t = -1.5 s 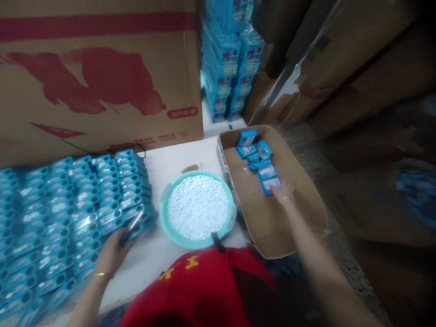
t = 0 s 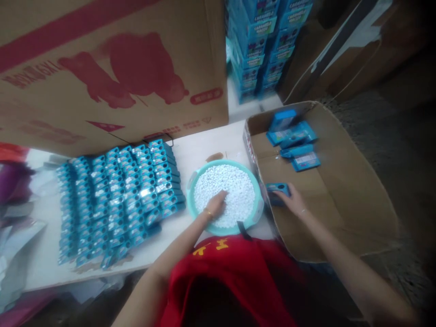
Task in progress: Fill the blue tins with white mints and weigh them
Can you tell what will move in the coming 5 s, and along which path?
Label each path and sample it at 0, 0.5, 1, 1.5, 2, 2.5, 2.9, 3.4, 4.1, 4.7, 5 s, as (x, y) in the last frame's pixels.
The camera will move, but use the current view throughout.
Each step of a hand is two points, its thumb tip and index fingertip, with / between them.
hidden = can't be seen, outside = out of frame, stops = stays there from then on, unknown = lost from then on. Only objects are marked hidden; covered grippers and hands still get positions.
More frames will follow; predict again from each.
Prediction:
metal scoop: hidden (216, 201) (221, 203) (223, 202) (202, 203) (210, 203) (218, 202) (225, 199) (223, 200) (222, 201) (221, 196)
blue mint tin: hidden (255, 201) (233, 206) (230, 203) (235, 198) (246, 190) (231, 199) (231, 200) (245, 189) (229, 201) (234, 200)
left hand: (222, 204)/(229, 195) (207, 210)/(214, 201) (210, 208)/(213, 206) (216, 206)/(214, 206) (196, 206)/(199, 205) (223, 209)/(225, 203) (208, 209)/(212, 203) (209, 203)/(212, 203) (223, 207)/(225, 201) (212, 206)/(215, 206) (207, 203)/(210, 201)

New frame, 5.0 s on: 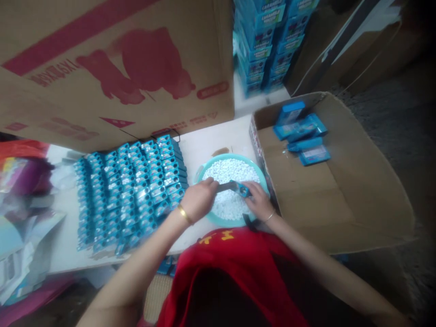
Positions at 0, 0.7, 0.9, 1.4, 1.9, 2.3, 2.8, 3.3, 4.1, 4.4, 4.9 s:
metal scoop: (227, 186) (228, 193) (228, 195) (232, 192) (230, 200) (175, 202) (177, 200) (214, 177) (233, 189) (219, 189) (230, 195)
blue mint tin: (240, 189) (253, 178) (250, 180) (238, 192) (230, 208) (173, 210) hidden hidden hidden hidden hidden
blue mint tin: (315, 155) (315, 155) (315, 155) (315, 155) (315, 155) (315, 155) (300, 151) (281, 160) (284, 179) (250, 190) (238, 195)
blue mint tin: (306, 144) (306, 144) (306, 144) (306, 144) (306, 144) (306, 144) (306, 144) (302, 150) (293, 158) stops
left hand: (213, 193)/(216, 192) (232, 197)/(234, 192) (222, 200)/(223, 196) (222, 197)/(225, 192) (222, 214)/(222, 197) (174, 214)/(170, 207) (181, 208)/(170, 204) (208, 185)/(209, 180) (226, 198)/(229, 191) (209, 199)/(216, 191) (216, 200)/(222, 196)
right hand: (248, 196)/(241, 184) (252, 186)/(257, 174) (251, 187)/(253, 176) (245, 198)/(237, 187) (231, 210)/(228, 199) (304, 159)/(308, 155) (292, 152)/(314, 148) (275, 165)/(287, 147) (280, 183)/(289, 169) (253, 197)/(254, 185) (248, 202)/(240, 192)

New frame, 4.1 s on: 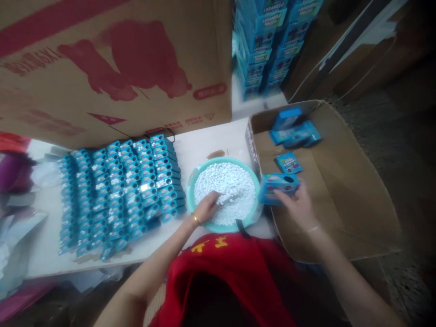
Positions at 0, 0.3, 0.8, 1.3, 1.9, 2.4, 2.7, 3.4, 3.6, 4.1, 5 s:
metal scoop: (227, 195) (212, 196) (224, 204) (207, 191) (226, 198) (220, 200) (223, 198) (222, 199) (222, 199) (227, 197) (223, 198)
blue mint tin: (279, 188) (244, 198) (232, 202) (240, 195) (248, 187) (231, 197) (233, 196) (246, 185) (244, 187) (233, 197) (246, 185)
left hand: (219, 204)/(223, 197) (202, 206)/(209, 197) (209, 209)/(215, 204) (197, 198)/(201, 195) (219, 206)/(222, 201) (209, 205)/(213, 201) (211, 203)/(213, 202) (223, 204)/(228, 198) (213, 207)/(217, 201) (216, 202)/(220, 200) (223, 204)/(228, 198)
right hand: (275, 192)/(284, 178) (247, 205)/(248, 193) (241, 209)/(234, 199) (245, 202)/(243, 192) (247, 195)/(254, 184) (240, 205)/(233, 195) (241, 204)/(235, 193) (244, 192)/(251, 182) (245, 194)/(248, 184) (240, 204)/(234, 193) (245, 191)/(250, 181)

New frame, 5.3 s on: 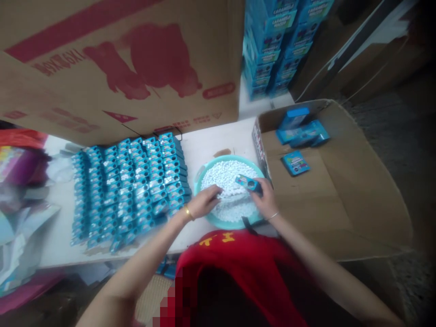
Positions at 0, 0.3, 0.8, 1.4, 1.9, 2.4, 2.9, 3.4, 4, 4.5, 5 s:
metal scoop: (230, 193) (232, 192) (236, 194) (160, 222) (151, 212) (227, 176) (227, 185) (228, 195) (229, 194) (230, 189) (230, 190)
blue mint tin: (249, 183) (239, 192) (235, 204) (161, 229) hidden hidden hidden hidden hidden hidden hidden
blue mint tin: (295, 163) (295, 163) (295, 163) (295, 163) (292, 162) (301, 171) (263, 232) (255, 203) (242, 195) (244, 196) (255, 183)
left hand: (221, 200)/(225, 194) (221, 197)/(224, 194) (232, 217)/(229, 194) (157, 236)/(155, 232) (159, 219)/(151, 210) (218, 184)/(222, 179) (231, 205)/(238, 198) (220, 200)/(224, 193) (218, 199)/(223, 196) (217, 192)/(219, 192) (232, 196)/(237, 192)
right hand: (252, 190)/(252, 181) (248, 199)/(243, 188) (237, 210)/(237, 198) (240, 205)/(239, 197) (287, 160)/(306, 149) (292, 173)/(315, 155) (275, 228)/(259, 216) (263, 214)/(262, 201) (251, 205)/(246, 193) (251, 205)/(248, 192) (259, 197)/(264, 185)

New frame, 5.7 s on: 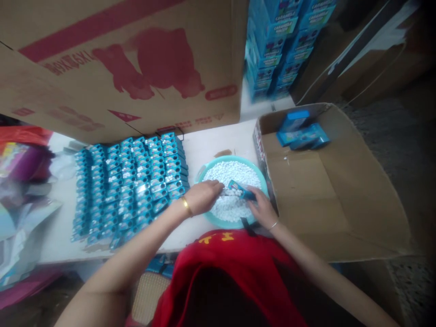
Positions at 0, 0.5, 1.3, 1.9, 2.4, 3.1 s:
metal scoop: (229, 192) (220, 176) (230, 193) (238, 188) (234, 190) (229, 191)
blue mint tin: (242, 191) (245, 189) (249, 184) (243, 193) (251, 181) (246, 186)
left hand: (219, 195)/(222, 192) (211, 180)/(215, 179) (217, 201)/(223, 195) (228, 194)/(234, 188) (226, 197)/(231, 194) (217, 198)/(222, 193)
right hand: (250, 201)/(247, 189) (252, 199)/(252, 187) (254, 195)/(255, 183) (249, 201)/(247, 189) (254, 192)/(257, 180) (252, 197)/(251, 185)

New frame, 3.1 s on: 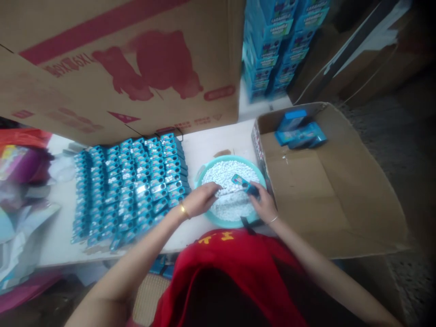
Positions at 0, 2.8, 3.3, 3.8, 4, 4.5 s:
metal scoop: (229, 190) hidden hidden (220, 191) (220, 192) (225, 192)
blue mint tin: (302, 141) hidden (211, 234) (250, 196) (243, 195) (235, 196)
left hand: (217, 197)/(222, 192) (231, 207)/(235, 199) (234, 207)/(235, 202) (214, 198)/(217, 191) (210, 200)/(214, 193) (219, 196)/(219, 199)

